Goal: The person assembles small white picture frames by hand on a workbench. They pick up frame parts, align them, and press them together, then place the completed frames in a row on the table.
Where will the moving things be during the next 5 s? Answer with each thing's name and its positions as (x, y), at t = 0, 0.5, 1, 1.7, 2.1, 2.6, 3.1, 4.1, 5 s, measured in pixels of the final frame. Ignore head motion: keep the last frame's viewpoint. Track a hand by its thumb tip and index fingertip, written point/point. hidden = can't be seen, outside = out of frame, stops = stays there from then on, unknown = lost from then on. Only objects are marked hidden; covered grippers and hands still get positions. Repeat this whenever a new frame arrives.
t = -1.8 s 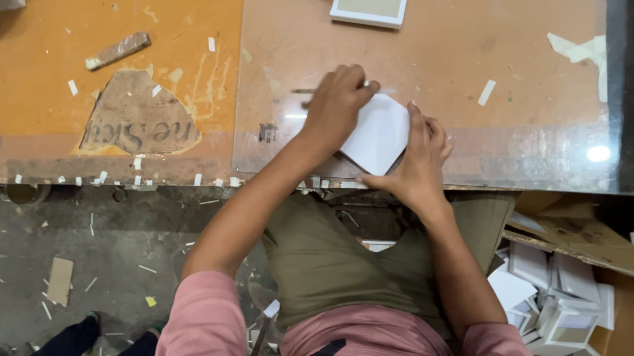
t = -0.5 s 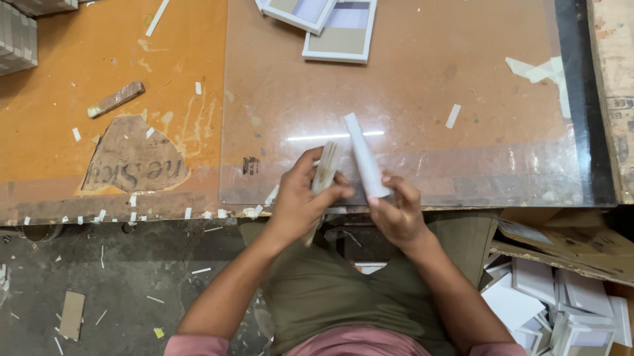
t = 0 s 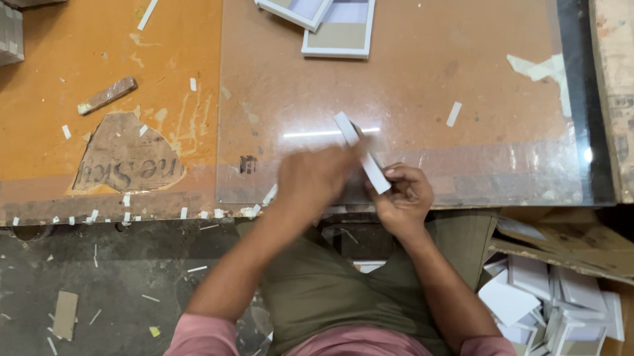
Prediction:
flat wooden pressing stick: (337, 163) (321, 125) (310, 132) (328, 148) (298, 134) (323, 109) (324, 158) (333, 179) (329, 193)
small white square frame: (362, 153) (565, 269) (585, 355) stops
small white square frame: (339, 26) (339, 26) (339, 26) (356, 138) (359, 127) (353, 126) (344, 131) (341, 179) (316, 170)
left hand: (350, 157)/(367, 125) (331, 126)/(325, 108) (313, 135)/(305, 111) (336, 152)/(333, 129) (324, 133)/(330, 114) (327, 98)/(325, 97) (349, 168)/(358, 159) (338, 178)/(360, 143) (339, 196)/(355, 164)
right hand: (371, 182)/(392, 169) (611, 308)/(624, 298) (402, 155)/(407, 134) (347, 182)/(362, 146) (347, 174)/(366, 116) (355, 169)/(389, 105) (362, 163)/(372, 111) (361, 191)/(351, 150) (343, 187)/(341, 159)

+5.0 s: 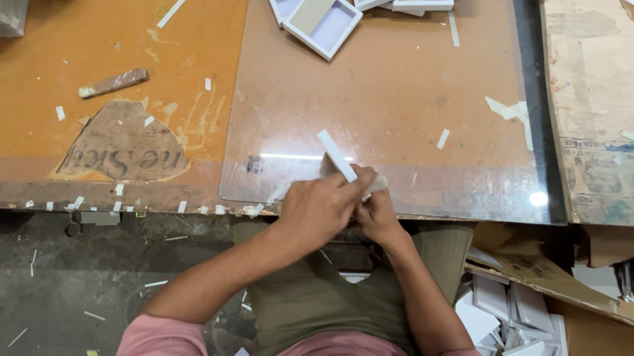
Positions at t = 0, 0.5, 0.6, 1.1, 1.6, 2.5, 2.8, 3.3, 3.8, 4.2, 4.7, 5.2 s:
flat wooden pressing stick: (347, 190) (340, 177) (354, 193) (329, 151) (317, 137) (366, 161) (294, 109) (355, 153) (306, 107) (366, 93) (354, 144) (328, 152)
small white square frame: (342, 166) (354, 158) (356, 147) (337, 150) (345, 151) (351, 143) (352, 157) (357, 139) (371, 148) (386, 131) (392, 127) (395, 132)
left hand: (355, 194)/(373, 166) (360, 185)/(347, 149) (371, 202)/(365, 158) (337, 149)/(341, 140) (331, 150)/(327, 128) (382, 170)/(379, 151) (313, 100)/(303, 99) (376, 154)/(370, 140) (331, 107)/(332, 89) (386, 98)/(394, 92) (375, 139)/(385, 128) (345, 166)/(353, 160)
right hand: (349, 191)/(349, 167) (349, 227)/(351, 174) (360, 216)/(353, 179) (352, 183)/(344, 170) (362, 174)/(351, 176) (351, 183)/(352, 160) (355, 181)/(354, 168) (370, 209)/(374, 154) (377, 167)/(377, 160) (372, 174)/(426, 125) (375, 176)/(429, 130) (386, 177)/(433, 133)

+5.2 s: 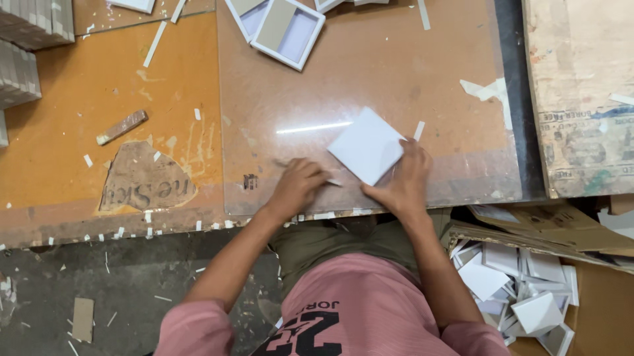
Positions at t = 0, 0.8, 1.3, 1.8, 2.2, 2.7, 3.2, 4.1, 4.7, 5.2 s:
flat wooden pressing stick: (307, 173) (276, 178) (281, 125) (285, 184) (336, 141) (299, 182) (234, 187) (275, 137) (301, 124) (297, 162)
small white square frame: (287, 32) (287, 32) (322, 145) (319, 151) (320, 144) (320, 140) (309, 150) (187, 173) stops
small white square frame: (248, 15) (248, 15) (248, 15) (248, 15) (248, 15) (248, 15) (248, 15) (319, 136) (334, 160) (334, 158)
left hand: (325, 184)/(332, 178) (286, 174)/(282, 168) (290, 132)/(295, 120) (295, 182)/(301, 171) (342, 143)/(342, 136) (309, 189)/(316, 177) (238, 188)/(232, 178) (280, 141)/(278, 126) (316, 134)/(326, 127) (308, 162)/(308, 150)
right hand: (367, 184)/(406, 140) (309, 112)/(312, 79) (330, 179)/(346, 170) (330, 181)/(345, 170) (338, 177)/(341, 152) (331, 189)/(333, 154) (311, 189)/(312, 162) (323, 177)/(327, 156) (333, 200)/(341, 176) (334, 194)/(356, 138)

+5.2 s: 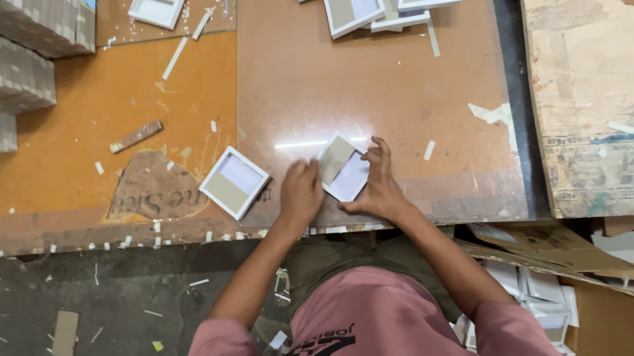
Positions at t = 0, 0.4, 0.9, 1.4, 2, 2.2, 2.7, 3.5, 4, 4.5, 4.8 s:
flat wooden pressing stick: (307, 173) (324, 196) (252, 204) (272, 190) (332, 138) (320, 175) (329, 206) (299, 222) (275, 226) (278, 216) (319, 187)
small white square frame: (343, 169) (332, 167) (247, 176) (199, 197) stops
small white square frame: (354, 13) (354, 13) (354, 13) (344, 98) (357, 172) (359, 171) (347, 186) (348, 179) (249, 180) stops
small white square frame: outside outside outside outside outside outside outside outside outside (435, 34) (381, 179)
left hand: (317, 173)/(317, 161) (335, 206)/(344, 196) (255, 207)/(255, 194) (282, 196)/(277, 176) (343, 143)/(352, 135) (332, 180)/(343, 167) (339, 202)/(341, 193) (311, 230)/(320, 220) (282, 221)/(279, 208) (288, 219)/(287, 207) (335, 190)/(339, 175)
right hand: (342, 204)/(364, 150) (342, 205)/(349, 157) (281, 177)/(286, 132) (340, 115)/(344, 110) (354, 206)/(365, 195) (355, 205)/(368, 192) (356, 219)/(369, 178) (355, 217)/(359, 194) (332, 147)/(329, 124) (443, 65)/(448, 54) (395, 207)/(402, 197)

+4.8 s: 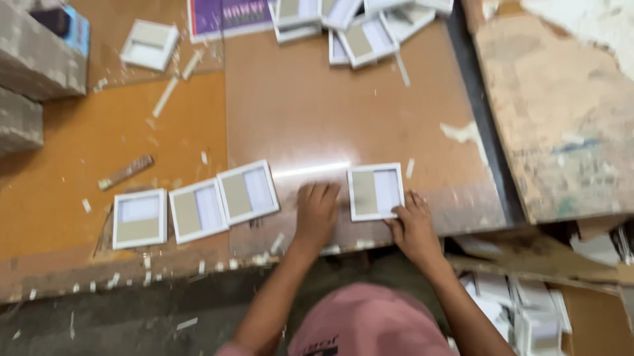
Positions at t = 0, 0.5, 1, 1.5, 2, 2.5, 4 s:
flat wooden pressing stick: (319, 198) (370, 233) (369, 190) (354, 227) (269, 244) (262, 245) (397, 193)
small white square frame: (375, 192) (382, 196) (372, 198) (376, 198) (309, 206) (279, 198) (279, 198)
small white square frame: (368, 40) (368, 40) (368, 40) (368, 40) (368, 40) (376, 56) (374, 189)
left hand: (334, 201)/(338, 186) (368, 244)/(377, 231) (377, 184)/(374, 180) (366, 236)/(379, 226) (274, 246)/(266, 235) (260, 240)/(254, 231) (398, 194)/(403, 189)
right hand: (390, 218)/(396, 208) (394, 226)/(401, 215) (384, 228)/(398, 209) (382, 234)/(385, 210) (326, 235)/(324, 219) (372, 91)/(379, 59) (391, 221)/(404, 205)

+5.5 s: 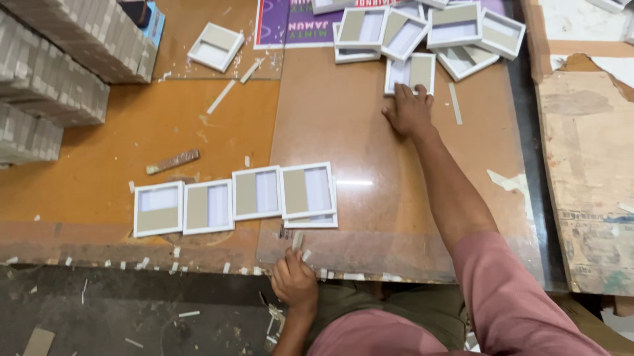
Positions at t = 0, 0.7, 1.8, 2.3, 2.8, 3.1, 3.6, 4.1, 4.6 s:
flat wooden pressing stick: (294, 259) (391, 209) (407, 252) (338, 271) (337, 272) (340, 271) (352, 257) (378, 227) (385, 263)
small white square frame: (409, 75) (432, 229) (408, 221) (391, 200) (302, 198) stops
small white square frame: (402, 34) (402, 34) (402, 34) (402, 34) (402, 34) (391, 46) (419, 220) (416, 241) (410, 241)
left hand: (297, 249)/(289, 248) (410, 211)/(415, 203) (413, 258)/(420, 253) (340, 279)/(349, 265) (343, 276)/(346, 261) (344, 271)/(348, 256) (358, 264)/(363, 253) (398, 225)/(401, 214) (399, 260)/(400, 246)
right hand: (384, 107)/(396, 81) (410, 259)/(412, 246) (425, 252)/(447, 228) (381, 233)/(380, 219) (346, 145)/(349, 133) (388, 80)/(387, 54) (427, 254)/(432, 244) (435, 263)/(437, 252) (431, 262)/(432, 250)

